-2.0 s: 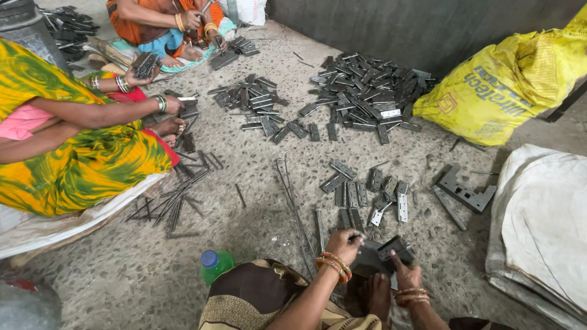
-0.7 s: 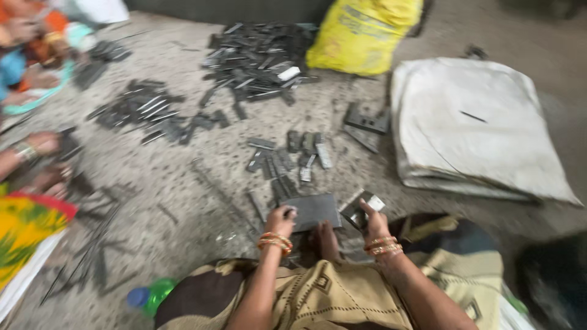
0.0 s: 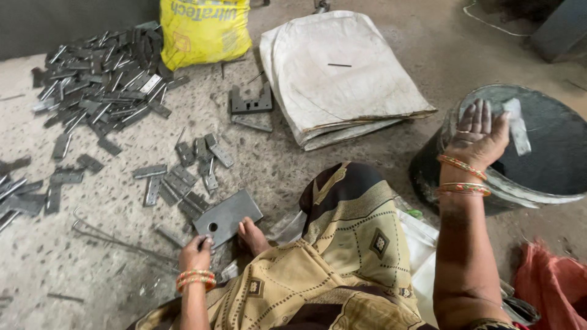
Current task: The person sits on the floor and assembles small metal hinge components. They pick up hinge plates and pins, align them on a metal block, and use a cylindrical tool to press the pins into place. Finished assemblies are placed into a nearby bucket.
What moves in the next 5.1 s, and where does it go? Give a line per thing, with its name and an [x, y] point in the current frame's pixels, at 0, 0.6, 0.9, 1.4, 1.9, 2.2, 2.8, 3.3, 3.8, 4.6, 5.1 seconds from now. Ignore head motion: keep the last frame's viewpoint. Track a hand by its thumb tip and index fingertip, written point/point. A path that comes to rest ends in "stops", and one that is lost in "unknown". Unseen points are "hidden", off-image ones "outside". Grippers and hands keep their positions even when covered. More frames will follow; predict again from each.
dark steel hinge: [193, 206] [193, 206] [193, 206] [193, 206] [187, 213] [188, 214] [238, 188] [238, 206] stops
steel hinge with pin: [208, 176] [208, 176] [208, 176] [208, 176] [208, 176] [208, 176] [208, 176] [208, 176] [208, 176] [200, 192] [187, 201]
left hand: [211, 238]/[209, 236] [216, 243]/[213, 241] [217, 250]/[215, 248] [194, 224]/[178, 225] [186, 229]/[184, 227] [186, 228]/[182, 225] [239, 210]/[235, 205] [239, 228]/[232, 221] [219, 206]/[213, 204] [206, 210]/[190, 205] [184, 209]/[189, 212]
right hand: [508, 113]/[495, 104] [297, 132]/[293, 128] [259, 161]/[256, 159] [249, 178]/[246, 176] [244, 197]/[240, 195] [243, 203]/[241, 201] [244, 190]/[243, 191] [247, 214]/[247, 206] [250, 206]/[246, 202] [246, 205]/[244, 200] [242, 203]/[239, 198]

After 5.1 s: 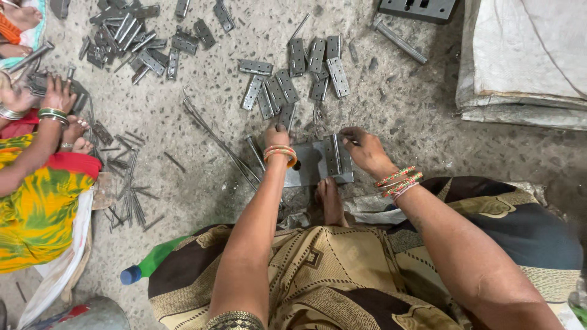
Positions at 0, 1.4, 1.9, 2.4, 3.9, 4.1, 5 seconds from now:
dark steel hinge: [334, 154] [334, 154] [334, 154] [334, 154] [334, 154] [334, 154] [306, 144]
steel hinge with pin: [286, 117] [267, 137] [269, 138] [310, 140] [357, 152] [356, 162] [381, 146]
left hand: [283, 116]/[288, 119] [281, 148]/[270, 145] [284, 145]/[272, 140] [298, 161]/[292, 152] [355, 171]/[341, 154] [352, 172]/[342, 153] [333, 147]/[329, 145]
right hand: [343, 139]/[343, 129] [340, 141]/[336, 133] [340, 141]/[338, 133] [339, 150]/[337, 141] [361, 149]/[361, 150] [361, 152]/[361, 153] [379, 125]/[380, 126]

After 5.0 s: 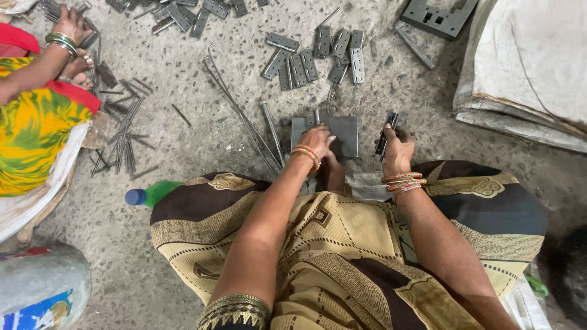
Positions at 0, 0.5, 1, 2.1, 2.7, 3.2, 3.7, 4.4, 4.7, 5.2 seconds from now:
dark steel hinge: [316, 124] [306, 132] stops
steel hinge with pin: [387, 134] [372, 128] [340, 115] [336, 131] [351, 136] [353, 136] [357, 126] [349, 132] [348, 130] [354, 128]
long steel bolt tool: [273, 135] [271, 125] [264, 130] [307, 126] [308, 99] [321, 140] [319, 136] [334, 125] [337, 104] [276, 124]
left hand: [337, 134]/[333, 134] [284, 148]/[274, 140] [271, 144]/[269, 149] [305, 140]/[302, 137] [303, 140]/[298, 128] [312, 154]/[308, 155] [313, 149]/[311, 148] [323, 145]/[321, 134] [323, 140]/[319, 124] [282, 133]/[282, 134]
right hand: [386, 118]/[385, 121] [358, 131]/[376, 124] [344, 123]/[338, 98] [347, 125]/[345, 116] [350, 137]/[365, 131] [349, 144]/[368, 141] [347, 122]/[355, 114] [347, 133]/[346, 121] [345, 131]/[346, 123] [346, 125]/[349, 119]

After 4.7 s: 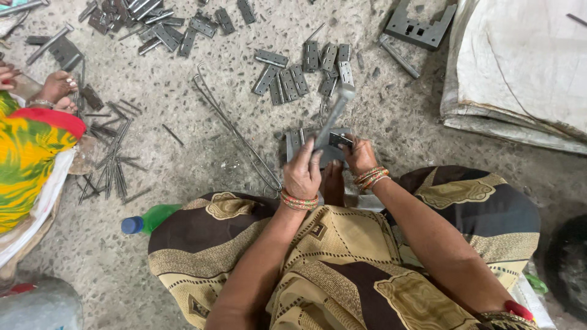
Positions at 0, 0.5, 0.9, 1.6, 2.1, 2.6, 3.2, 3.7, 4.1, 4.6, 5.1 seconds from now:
steel hinge with pin: [340, 140] [346, 139] [358, 131] [309, 148] [313, 152] hidden hidden hidden hidden hidden hidden
long steel bolt tool: [331, 119] [270, 139] [268, 145] [264, 154] stops
shiny steel hinge: [346, 75] [346, 75] [346, 75] [346, 75] [346, 75] [351, 64] [355, 62] [363, 76] [345, 104] [323, 125] [324, 124]
left hand: [317, 153]/[313, 137] [274, 147]/[275, 147] [276, 154]/[276, 153] [293, 146]/[297, 141] [309, 135]/[310, 131] [324, 146]/[325, 142] [336, 137]/[335, 136] [326, 129]/[326, 128] [325, 127]/[325, 127] [333, 134]/[324, 127] [332, 136]/[329, 132]
right hand: [337, 142]/[338, 134] [338, 136]/[341, 130] [352, 121]/[351, 120] [307, 146]/[313, 141] [339, 104]/[345, 94] [347, 84]/[359, 67] [360, 76]/[370, 68] [362, 68]/[369, 67] [335, 85]/[345, 96] [323, 105]/[323, 116] [334, 121]/[335, 119]

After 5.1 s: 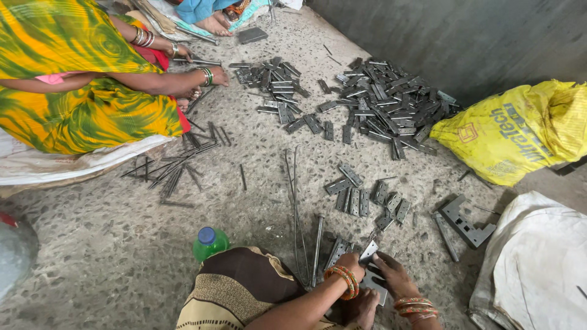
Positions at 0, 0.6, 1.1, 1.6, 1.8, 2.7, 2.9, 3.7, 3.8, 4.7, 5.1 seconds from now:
shiny steel hinge: [370, 254] [377, 253] [383, 253] [382, 247] [381, 257] [382, 251] [379, 258] [382, 253] [372, 262] [398, 274] [400, 276]
left hand: [365, 267]/[362, 261] [361, 270]/[358, 260] [373, 263]/[368, 257] [372, 260]/[366, 250] [369, 269]/[363, 262] [370, 266]/[363, 256] [365, 272]/[360, 263] [371, 268]/[363, 259] [361, 277]/[358, 266] [390, 295]/[379, 274] [387, 279]/[381, 272]
right hand: [374, 255]/[371, 254] [401, 270]/[399, 270] [392, 273]/[388, 271] [387, 272]/[383, 270] [387, 271]/[383, 268] [386, 270]/[385, 268] [385, 269]/[385, 266] [386, 269]/[387, 268] [385, 269]/[386, 266] [394, 275]/[396, 264] [405, 274]/[402, 267]

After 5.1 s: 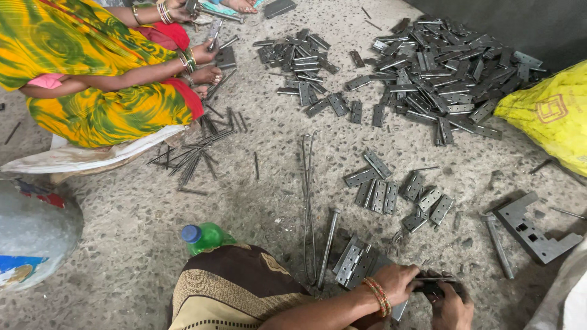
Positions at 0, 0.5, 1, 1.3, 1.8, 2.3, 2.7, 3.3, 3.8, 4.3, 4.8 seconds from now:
shiny steel hinge: [435, 284] [427, 283] [412, 287] [414, 296] [407, 286] [464, 312] [480, 319] [476, 305] [472, 305] [464, 298] [463, 291]
open steel hinge: [371, 194] [371, 194] [371, 194] [371, 194] [371, 194] [371, 194] [371, 194] [371, 194] [369, 199] [357, 198] [480, 283]
left hand: [419, 284]/[413, 275] [407, 288]/[409, 281] [405, 290]/[408, 293] [397, 297]/[403, 301] [402, 288]/[405, 289] [361, 253]/[363, 255] [339, 231]/[341, 234] [348, 199]/[338, 189] [344, 203]/[334, 195] [334, 190]/[331, 188] [418, 248]/[418, 248]
right hand: [444, 280]/[442, 271] [439, 279]/[436, 270] [430, 283]/[421, 278] [432, 288]/[425, 280] [424, 278]/[416, 273] [473, 305]/[470, 299] [485, 310]/[488, 305] [484, 300]/[485, 294] [479, 298]/[480, 292] [472, 293]/[472, 288] [494, 286]/[474, 277]

